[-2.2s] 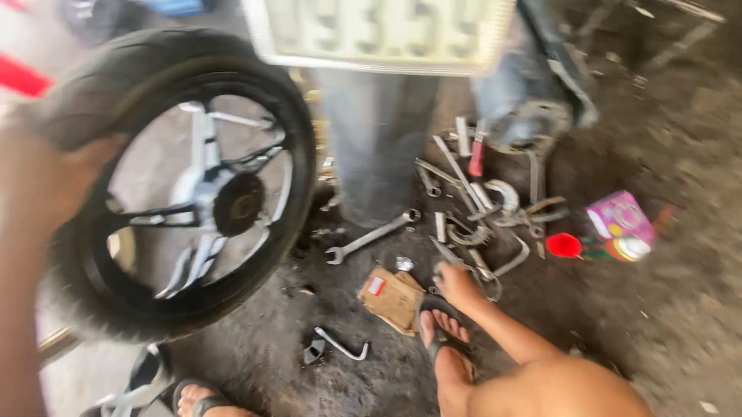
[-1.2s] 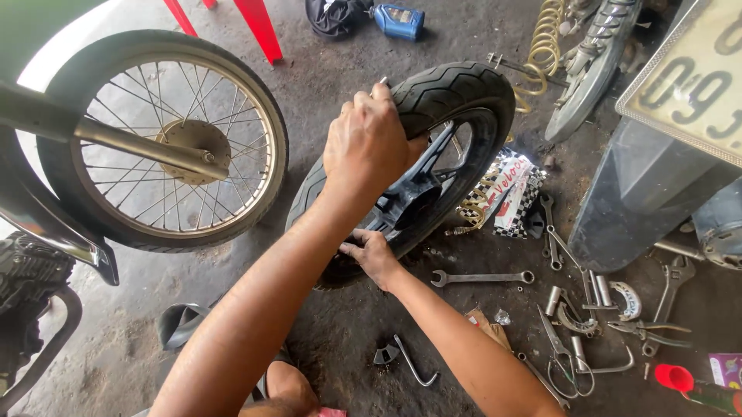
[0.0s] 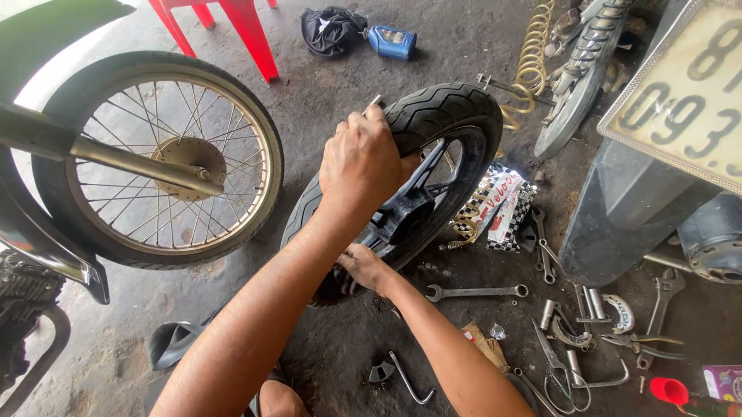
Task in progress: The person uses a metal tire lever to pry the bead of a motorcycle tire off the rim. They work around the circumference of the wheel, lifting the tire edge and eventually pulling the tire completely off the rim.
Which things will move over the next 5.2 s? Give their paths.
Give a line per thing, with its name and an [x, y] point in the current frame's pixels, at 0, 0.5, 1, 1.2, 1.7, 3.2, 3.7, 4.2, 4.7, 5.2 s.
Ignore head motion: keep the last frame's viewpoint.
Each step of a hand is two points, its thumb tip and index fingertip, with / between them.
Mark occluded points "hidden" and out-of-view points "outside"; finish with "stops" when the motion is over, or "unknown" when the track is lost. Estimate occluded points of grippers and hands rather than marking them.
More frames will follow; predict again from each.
black alloy motorcycle wheel with tire: [401, 203] [395, 203] [399, 208] [390, 212] [384, 203] [355, 223] [367, 233] [364, 244] [369, 233] [363, 221]
yellow coiled air hose: [532, 58] [532, 58] [532, 58] [541, 78] [533, 75] outside [511, 88] stops
black rubber hub damper: [381, 373] [381, 373] [381, 373] [381, 373] [381, 373] [381, 373] [381, 373] [381, 373] [393, 373] [401, 287]
left hand: [416, 156]/[372, 125] [412, 156]/[368, 123] [394, 169]/[354, 134] [364, 180]/[325, 146] [365, 172]/[319, 147] [329, 180]/[277, 168] [300, 209]/[266, 160] [358, 218]/[356, 142] [366, 161]/[330, 120] [341, 164]/[326, 101]
right hand: [330, 256]/[329, 266] [325, 255]/[322, 257] [379, 288]/[391, 290] [454, 260]/[462, 262] [445, 255]/[446, 253] outside [413, 170]/[417, 111] [385, 215]/[383, 142] [395, 386]/[396, 354] [391, 296]/[397, 279]

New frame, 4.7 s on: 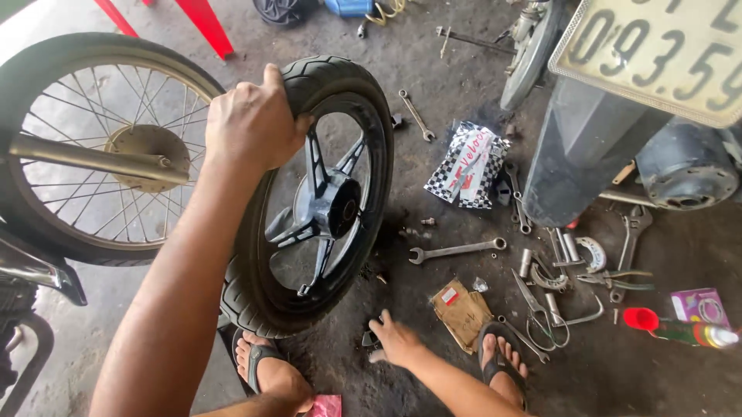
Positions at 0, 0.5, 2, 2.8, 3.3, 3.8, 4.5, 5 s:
black alloy motorcycle wheel with tire: [319, 199] [310, 187] [315, 186] [315, 185] [315, 186] [325, 186] [308, 180] [304, 189]
black rubber hub damper: [371, 338] [365, 254] [336, 244] [338, 242] [341, 238] hidden hidden hidden
black rubber hub damper: [503, 191] [503, 191] [503, 191] [503, 191] [503, 191] [503, 186] [442, 194] [333, 214]
left hand: [306, 122]/[260, 77] [278, 127]/[252, 55] [316, 130]/[298, 52] [311, 126]/[290, 50] [308, 129]/[289, 53] [302, 131]/[284, 59] [310, 126]/[288, 56] [311, 134]/[291, 57]
right hand: [375, 350]/[374, 320] [358, 264]/[362, 246] [347, 236]/[342, 232] [347, 235]/[342, 232] [347, 226]/[336, 224] [476, 207]/[485, 193] [441, 195]/[452, 188] [358, 213]/[369, 196]

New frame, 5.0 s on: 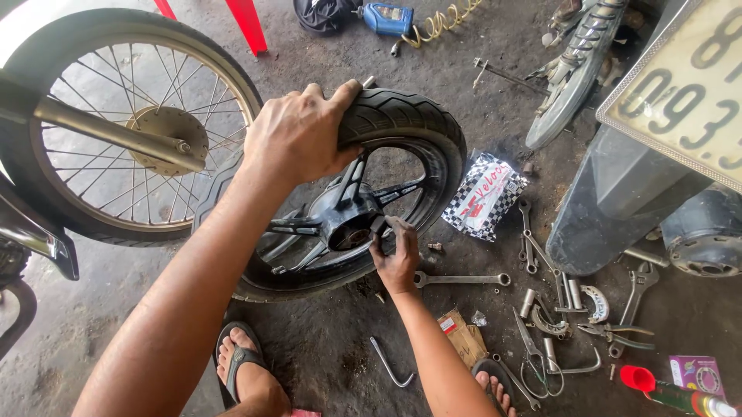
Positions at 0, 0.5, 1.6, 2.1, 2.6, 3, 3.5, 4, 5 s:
black alloy motorcycle wheel with tire: [342, 206] [345, 206] [311, 209] [314, 213] [312, 211] [322, 195] [332, 192] [326, 200] [313, 226]
checkered plastic bag: [485, 196] [485, 196] [485, 196] [430, 164] [396, 124] [371, 133] stops
black rubber hub damper: [386, 237] [397, 220] hidden hidden hidden hidden hidden hidden hidden
black rubber hub damper: hidden hidden hidden [484, 156] [484, 156] [479, 162] hidden hidden [426, 238]
black rubber hub damper: hidden hidden [406, 144] [406, 144] hidden hidden hidden [429, 214] [353, 231]
left hand: [357, 154]/[350, 81] [357, 155]/[350, 87] [281, 135]/[258, 90] [296, 143]/[254, 99] [280, 154]/[230, 121] [286, 158]/[241, 112] [300, 155]/[256, 109] [308, 145]/[259, 99] [310, 130]/[279, 84]
right hand: [378, 233]/[392, 218] [378, 223]/[390, 213] [457, 231]/[478, 227] [401, 207]/[411, 197] [427, 153]/[450, 132] [470, 177]/[476, 168] [419, 180]/[419, 166] [423, 225]/[427, 207] [350, 235]/[352, 208]

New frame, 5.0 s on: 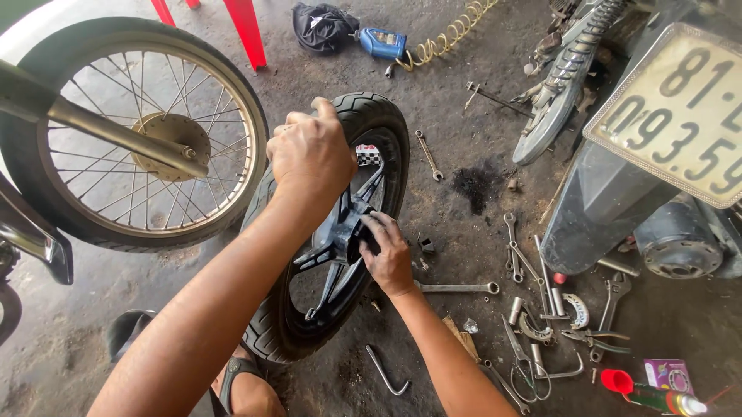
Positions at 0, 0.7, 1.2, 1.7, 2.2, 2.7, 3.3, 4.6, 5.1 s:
black alloy motorcycle wheel with tire: [336, 229] [337, 232] [341, 223] [347, 215] [345, 223] [339, 224] [339, 225] [358, 270] [348, 306]
black rubber hub damper: [425, 246] [425, 246] [425, 246] [429, 242] [381, 261] [355, 264] hidden hidden hidden
left hand: [337, 144]/[311, 104] [342, 150]/[316, 115] [349, 159]/[310, 106] [351, 156]/[311, 109] [349, 157]/[311, 104] [348, 154]/[308, 112] [347, 154]/[306, 102] [318, 168]/[322, 157] [365, 212]/[344, 194]
right hand: [362, 241]/[365, 215] [357, 239]/[369, 218] [399, 233]/[403, 228] [420, 248]/[435, 240] [385, 255]/[381, 255] [365, 257]/[350, 261] [356, 264]/[350, 262] [386, 256]/[378, 238] [373, 313]/[346, 274]

